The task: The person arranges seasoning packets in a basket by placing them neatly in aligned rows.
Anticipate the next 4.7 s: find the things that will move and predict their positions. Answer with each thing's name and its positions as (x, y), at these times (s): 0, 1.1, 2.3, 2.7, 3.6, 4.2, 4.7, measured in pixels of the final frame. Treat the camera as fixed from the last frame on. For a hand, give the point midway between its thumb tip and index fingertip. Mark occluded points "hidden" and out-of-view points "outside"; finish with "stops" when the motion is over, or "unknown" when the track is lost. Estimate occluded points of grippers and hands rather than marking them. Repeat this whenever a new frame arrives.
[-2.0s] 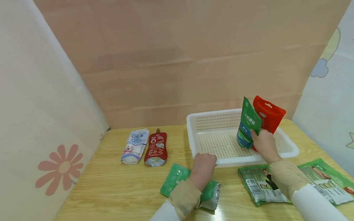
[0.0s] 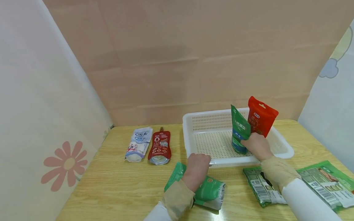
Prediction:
left hand: (208, 168) (206, 165) (205, 165) (204, 164) (204, 163) (208, 162) (212, 161)
right hand: (250, 144) (249, 140) (248, 142) (248, 141) (255, 163) (259, 162) (259, 161)

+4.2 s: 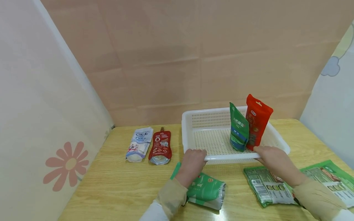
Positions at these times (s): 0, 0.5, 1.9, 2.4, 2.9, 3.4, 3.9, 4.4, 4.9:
light green salt pouch: (201, 188) (201, 188) (195, 186) (197, 182) (193, 181) (189, 183) (184, 184) (177, 182) (169, 179)
left hand: (208, 162) (213, 161) (202, 206) (196, 192) (192, 184) (188, 182) (183, 182) (174, 178) (162, 174)

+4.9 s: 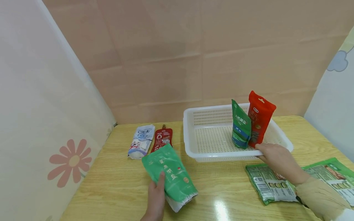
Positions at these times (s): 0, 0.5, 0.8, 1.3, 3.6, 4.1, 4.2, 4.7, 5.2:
light green salt pouch: (171, 176) (176, 168) (184, 165) (192, 157) hidden hidden hidden (260, 140) (250, 114)
white plastic basket: (233, 133) (233, 132) (233, 133) (233, 132) (233, 132) (233, 132) (233, 132) (231, 133) (223, 133)
left hand: (164, 171) (170, 163) (179, 159) (188, 152) (209, 163) (212, 160) stops

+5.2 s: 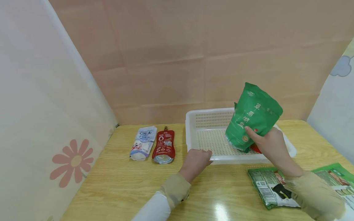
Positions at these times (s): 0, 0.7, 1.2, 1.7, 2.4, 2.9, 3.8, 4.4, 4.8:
light green salt pouch: (253, 117) (229, 123) (229, 126) (226, 128) (229, 129) stops
white plastic basket: (226, 136) (236, 135) stops
right hand: (255, 133) (237, 134) (236, 135) (234, 136) (237, 140) (238, 143) (240, 144) (244, 157) (248, 161)

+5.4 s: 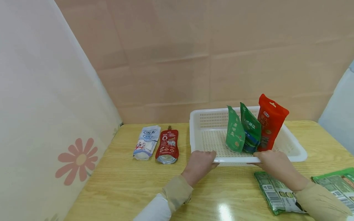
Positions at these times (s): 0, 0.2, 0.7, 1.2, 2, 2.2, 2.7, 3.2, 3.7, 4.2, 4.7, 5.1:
white and blue salt pouch: (147, 142) (147, 142) (147, 142) (148, 138) (143, 142) (143, 142) (142, 143) (142, 142) (142, 143) (153, 133) (175, 128) (188, 129)
left hand: (218, 163) (221, 164) (183, 137) (157, 143) (142, 146) (139, 148) (138, 150) (140, 153) (138, 151) (146, 139) (165, 134) (177, 135)

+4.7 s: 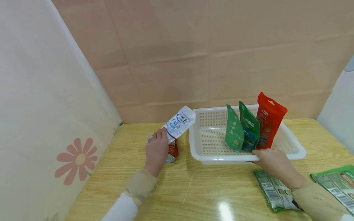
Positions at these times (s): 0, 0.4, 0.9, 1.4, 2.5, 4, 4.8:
white and blue salt pouch: (174, 128) (187, 128) (199, 133) (210, 137) (220, 118) (211, 118) (216, 125)
left hand: (164, 133) (176, 134) (187, 138) (198, 142) (215, 127) (217, 125) (217, 134)

